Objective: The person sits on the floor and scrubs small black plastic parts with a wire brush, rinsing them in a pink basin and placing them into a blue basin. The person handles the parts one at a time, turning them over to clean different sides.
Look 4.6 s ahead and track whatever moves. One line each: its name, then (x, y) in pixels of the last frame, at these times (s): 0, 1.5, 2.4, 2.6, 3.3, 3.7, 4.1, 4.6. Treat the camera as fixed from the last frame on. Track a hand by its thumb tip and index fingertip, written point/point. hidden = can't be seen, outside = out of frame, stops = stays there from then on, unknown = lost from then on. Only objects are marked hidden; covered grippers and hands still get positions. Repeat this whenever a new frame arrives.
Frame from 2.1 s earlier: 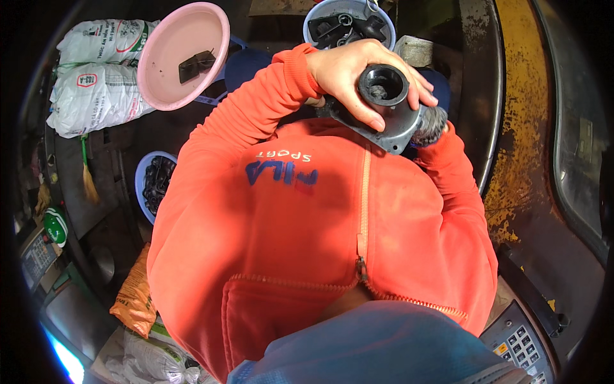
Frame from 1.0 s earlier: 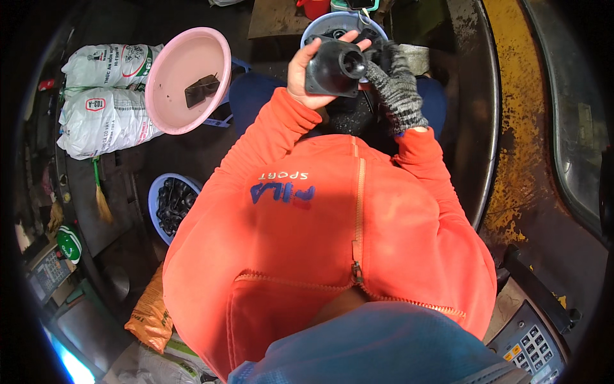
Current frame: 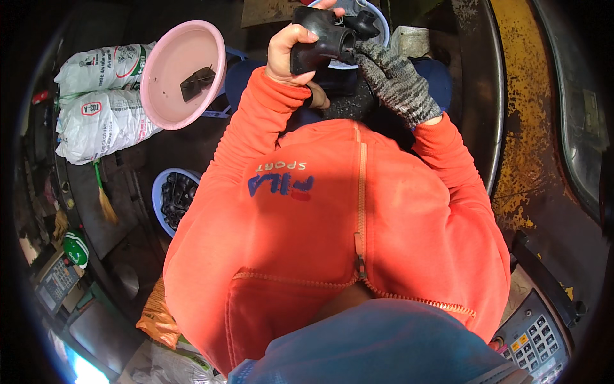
black plastic horn part: (321, 40) (326, 56) (318, 39) (319, 31) (323, 30) (267, 27) (228, 154) hidden
left hand: (302, 34)/(337, 2) (299, 29)/(344, 20) (302, 48)/(329, 2) (304, 41)/outside (331, 52)/outside (268, 41)/(241, 1) (217, 158)/(223, 161) (180, 203)/(180, 204)
right hand: (363, 71)/(350, 52) (358, 51)/(350, 31) (369, 67)/(348, 49) (362, 68)/(346, 43) (352, 78)/(345, 54) (409, 21)/(385, 14) (396, 34)/(394, 42) (402, 30)/(396, 35)

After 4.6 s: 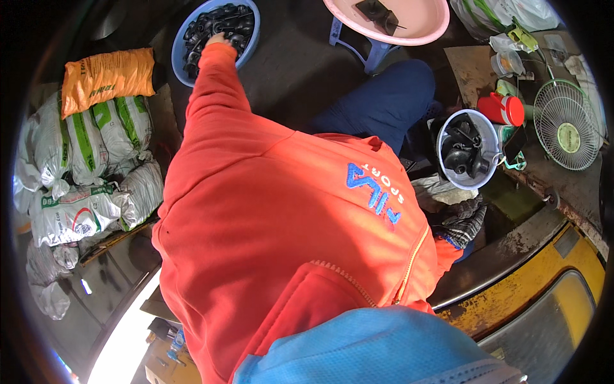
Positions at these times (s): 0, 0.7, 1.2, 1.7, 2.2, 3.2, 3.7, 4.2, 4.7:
black plastic horn part: hidden (460, 157) (473, 162) (488, 214) (483, 217) (482, 205) (470, 206) (458, 204) (487, 209)
left hand: (228, 35)/(224, 34) (460, 151)/(462, 145) (466, 166)/(483, 156) (480, 226)/(504, 207) (478, 227)/(501, 213) (475, 218)/(496, 201) (469, 214)/(484, 208) (455, 212)/(467, 216) (480, 225)/(501, 211)
right hand: (485, 203)/(481, 199) (484, 216)/(484, 211) (483, 211)/(483, 204) (478, 196)/(490, 190) (467, 201)/(477, 197) (468, 189)/(480, 185) (452, 192)/(471, 181) (441, 196)/(460, 184) (466, 194)/(485, 193)

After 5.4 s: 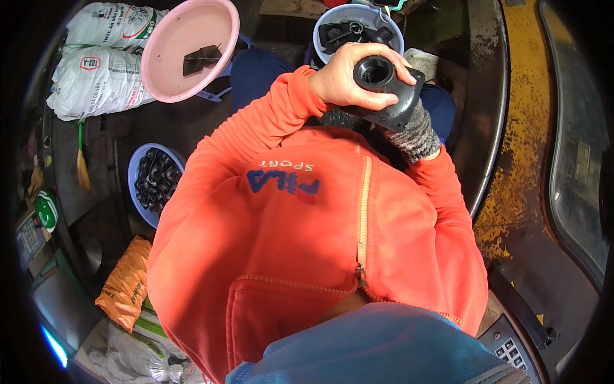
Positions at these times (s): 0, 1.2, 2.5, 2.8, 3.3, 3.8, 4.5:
black plastic horn part: (386, 91) (388, 85) (377, 98) (332, 23) (357, 62) (342, 59) (342, 44)
left hand: (392, 102)/(403, 79) (399, 99)/(405, 68) (372, 109)/(398, 105) (313, 3)/(357, 5) (346, 27)/(382, 38) (333, 29)/(367, 41) (331, 36)/(354, 3)
right hand: (348, 102)/(356, 68) (360, 93)/(362, 66) (429, 97)/(447, 80) (417, 65)/(393, 60) (387, 58)/(383, 47) (386, 69)/(380, 54) (372, 83)/(363, 59)

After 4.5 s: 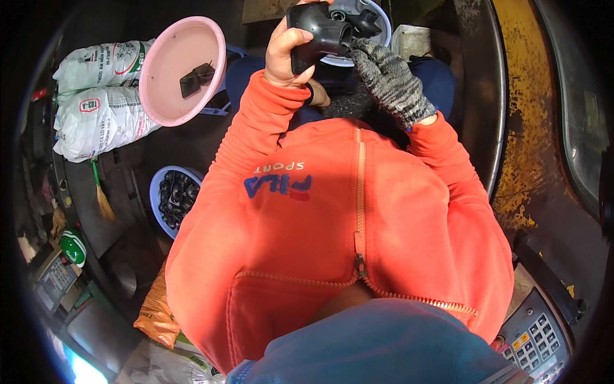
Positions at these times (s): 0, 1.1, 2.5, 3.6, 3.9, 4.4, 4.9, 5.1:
black plastic horn part: (317, 36) (324, 32) (317, 35) (333, 26) (269, 9) (223, 145) hidden hidden
left hand: (301, 31)/outside (334, 52)/outside (306, 41)/outside (334, 47)/(326, 2) (267, 14)/outside (209, 143)/(210, 144) (174, 207)/(177, 210) (179, 153)/(182, 149)
right hand: (359, 68)/(344, 47) (357, 52)/(350, 32) (366, 60)/(350, 41) (367, 56)/(345, 54) outside/(376, 1) (370, 13)/(366, 21) (382, 23)/(376, 26) (384, 21)/(371, 21)

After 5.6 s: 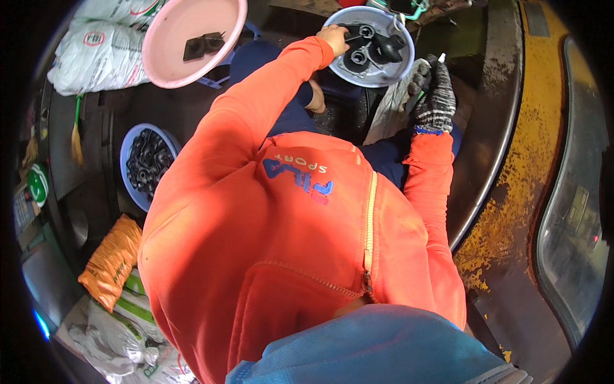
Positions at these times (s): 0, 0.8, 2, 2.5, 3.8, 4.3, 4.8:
black plastic horn part: (353, 36) (399, 58) (382, 106) (405, 84) (409, 106) (393, 107) (411, 91)
left hand: (346, 44)/(346, 30) (409, 69)/(410, 41) (366, 120)/(399, 111) (414, 99)/(415, 70) (418, 125)/(423, 91) (379, 130)/(426, 111) (418, 109)/(420, 68)
right hand: (438, 65)/(431, 63) (431, 72)/(414, 55) (361, 104)/(371, 76) (373, 79)/(385, 59) (371, 103)/(375, 81) (362, 100)/(385, 60) (375, 91)/(390, 69)

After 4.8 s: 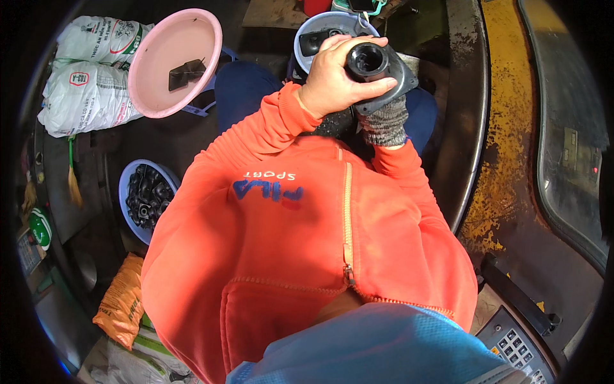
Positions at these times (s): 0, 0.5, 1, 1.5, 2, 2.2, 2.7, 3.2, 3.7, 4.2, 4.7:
black plastic horn part: (379, 73) (361, 92) (376, 66) (373, 86) (359, 85) (382, 66) (360, 113) (316, 28) (363, 38) (370, 62) (346, 45)
sliding machine door with window: (551, 175) (551, 175) (551, 175) (551, 175) (551, 175) (551, 175) (551, 175) (551, 175) (551, 175) (561, 121) (546, 27)
left hand: (389, 87)/(382, 50) (368, 106)/(379, 80) (358, 87)/(384, 39) (380, 101)/(387, 74) (344, 106)/(392, 69) (384, 95)/(394, 54) (362, 129)/(384, 107) (301, 20)/(322, 21) (357, 39)/(368, 39) (367, 43)/(375, 36) (348, 29)/(348, 24)
right hand: (347, 82)/(356, 59) (342, 105)/(341, 79) (351, 80)/(361, 53) (344, 92)/(344, 75) (342, 90)/(340, 69) (351, 68)/(364, 40) (335, 117)/(336, 81) (449, 105)/(438, 95) (541, 306)/(544, 306) (573, 266)/(575, 267) (596, 199)/(596, 202)

